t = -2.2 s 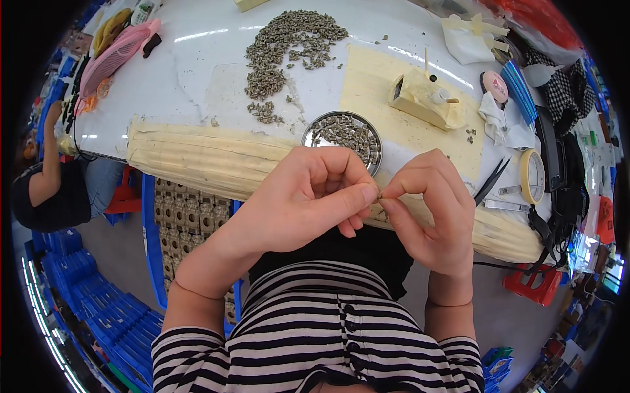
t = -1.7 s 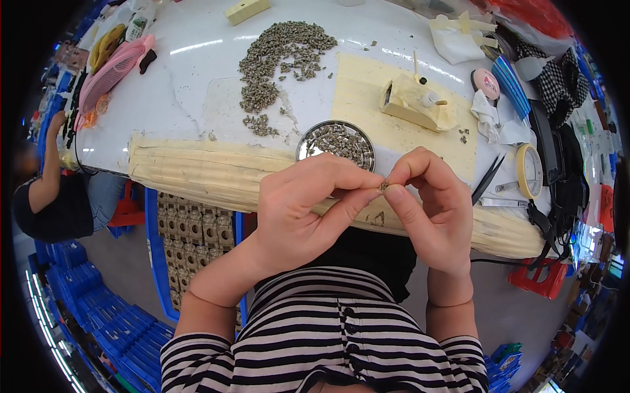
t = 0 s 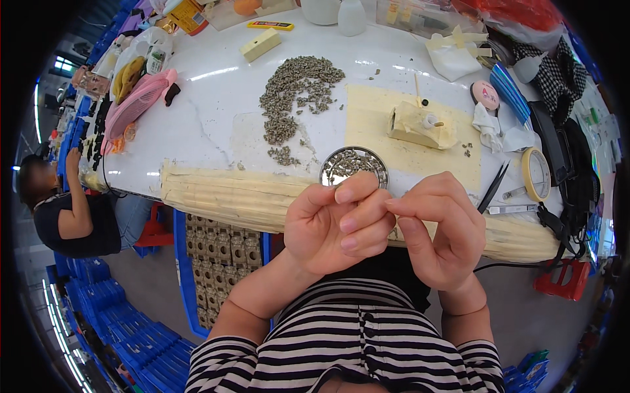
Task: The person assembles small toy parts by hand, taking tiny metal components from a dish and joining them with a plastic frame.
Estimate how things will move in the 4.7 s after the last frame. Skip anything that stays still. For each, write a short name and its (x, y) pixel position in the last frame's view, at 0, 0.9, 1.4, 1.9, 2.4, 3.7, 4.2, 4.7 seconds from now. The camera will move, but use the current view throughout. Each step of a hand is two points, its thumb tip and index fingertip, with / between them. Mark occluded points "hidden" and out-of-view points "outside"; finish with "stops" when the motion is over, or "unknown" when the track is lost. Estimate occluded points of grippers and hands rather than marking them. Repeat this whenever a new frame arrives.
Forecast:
small grey metal toy part: hidden hidden (405, 214) (401, 223) (393, 225) (351, 203) (342, 193) (341, 180)
left hand: (328, 178)/(336, 198) (385, 214)/(396, 202) (392, 222)/(397, 210) (388, 228)/(395, 218) (382, 232)/(385, 217) (345, 215)/(344, 198) (339, 204)/(338, 187) (337, 190)/(336, 174)
right hand: (394, 214)/(395, 203) (405, 211)/(406, 195) (406, 216)/(410, 209) (398, 222)/(405, 214) (389, 225)/(396, 214) (414, 198)/(420, 193) (410, 193)/(418, 190) (393, 197)/(398, 187)

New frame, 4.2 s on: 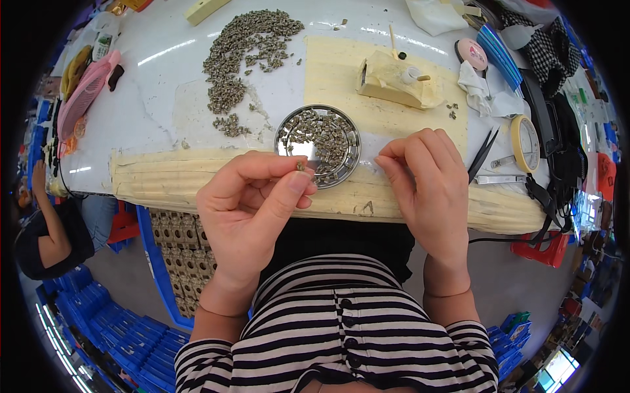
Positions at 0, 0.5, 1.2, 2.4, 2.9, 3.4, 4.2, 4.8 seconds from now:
small grey metal toy part: (300, 167) (299, 150) (331, 146) (345, 137) (326, 124) (331, 124) (338, 128) (343, 131)
thin wooden-handled needle applicator: (423, 78) (423, 78) (423, 78) (423, 78) (423, 78) (446, 118) (399, 159) (397, 159)
tiny metal insert: hidden hidden (374, 161) (359, 161) hidden hidden hidden hidden
left hand: (298, 180)/(295, 159) (294, 163)/(292, 143) (323, 162)/(324, 141) (336, 154)/(338, 139) (319, 141)/(319, 127) (324, 141)/(323, 127) unknown
right hand: (386, 161)/(394, 157) (365, 166)/(370, 154) (372, 159)/(381, 157) (360, 167)/(370, 158) (442, 97)/(448, 82) (439, 115)/(450, 110) (402, 154)/(404, 143) (397, 153)/(403, 142)

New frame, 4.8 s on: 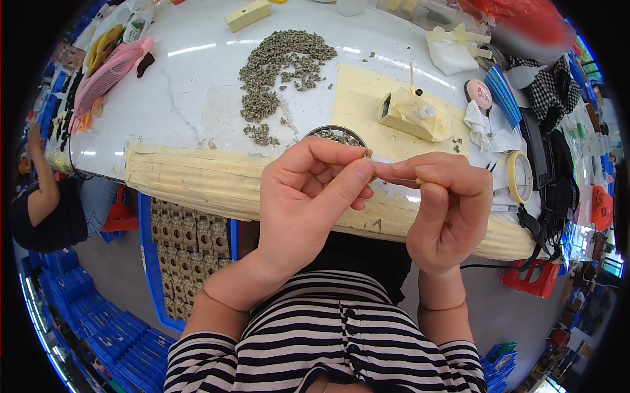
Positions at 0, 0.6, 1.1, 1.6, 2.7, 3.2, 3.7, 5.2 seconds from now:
small grey metal toy part: (368, 153) (364, 154) (361, 157) (368, 178) (373, 182) (373, 182) (373, 179) (370, 177)
thin wooden-handled needle applicator: (413, 181) (461, 137) (441, 113) stops
left hand: (359, 167)/(361, 155) (357, 170)/(357, 154) (353, 170)/(354, 158) (360, 194)/(361, 171) (362, 189)/(368, 176) (361, 195)/(367, 175) (360, 189)/(361, 174) (361, 189)/(362, 176)
right hand: (413, 177)/(419, 168) (463, 136)/(465, 134) (437, 127)/(444, 120) (377, 197)/(377, 192) (377, 195)/(375, 193) (378, 196)/(377, 191) (384, 187)/(393, 179) (389, 189)/(384, 173)

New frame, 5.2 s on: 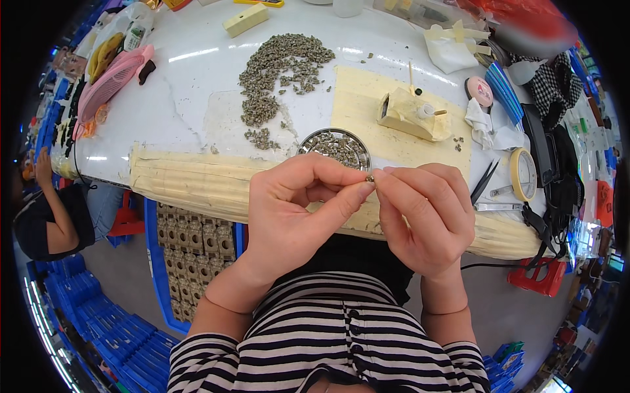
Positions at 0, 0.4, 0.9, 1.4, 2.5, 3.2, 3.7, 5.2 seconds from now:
right hand: (389, 190)/(383, 174) (385, 193)/(383, 174) (381, 199)/(379, 178) (382, 201)/(379, 180) (386, 199)/(386, 176) (382, 204)/(382, 183) (379, 205)/(378, 183) (377, 207)/(369, 176)

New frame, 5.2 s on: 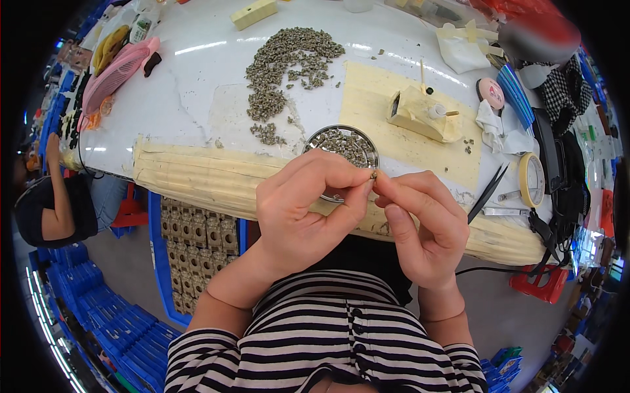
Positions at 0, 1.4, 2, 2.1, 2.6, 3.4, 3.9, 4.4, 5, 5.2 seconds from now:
small grey metal toy part: (374, 175) (387, 189) (389, 192) (389, 190) (384, 184) hidden hidden hidden hidden hidden
small grey metal toy part: hidden hidden hidden hidden hidden hidden hidden (363, 194) (375, 202) (374, 197)
left hand: (359, 185)/(364, 175) (377, 196)/(377, 191) (378, 192)/(378, 192) (376, 190)/(377, 191) (373, 185)/(373, 188) (278, 176)/(281, 170) (281, 144)/(282, 131) (350, 197)/(353, 176) (364, 207)/(373, 187) (363, 203)/(373, 183)
right hand: (384, 208)/(377, 176) (392, 194)/(397, 183) (391, 195)/(397, 183) (391, 195)/(398, 182) (389, 197)/(395, 184) (413, 186)/(415, 176) (417, 183)/(418, 172) (367, 205)/(366, 193) (380, 195)/(374, 198) (381, 193)/(377, 197)

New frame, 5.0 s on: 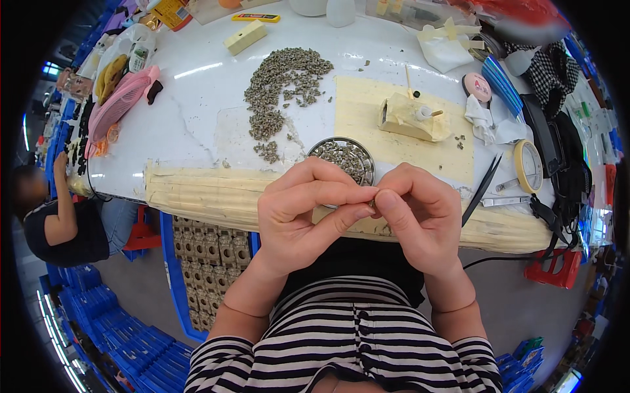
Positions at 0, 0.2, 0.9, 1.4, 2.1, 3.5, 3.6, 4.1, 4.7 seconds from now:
small grey metal toy part: (372, 204) (371, 200) (374, 199) (375, 198) (377, 197) (371, 189) (368, 189) (373, 194) (375, 190)
left hand: (363, 210)/(369, 191) (362, 206)/(368, 187) (366, 204)/(367, 186) (364, 203)/(366, 189) (364, 202)/(367, 187) (367, 200)/(360, 185) (366, 203)/(358, 189) (367, 206)/(365, 196) (358, 194)/(365, 177)
right hand: (376, 197)/(372, 201) (377, 195)/(374, 200) (380, 197)/(379, 197) (378, 196)/(380, 198) (382, 193)/(384, 193) (381, 194)/(384, 183) (377, 199)/(375, 185) (377, 194)/(380, 184) (378, 195)/(379, 181)

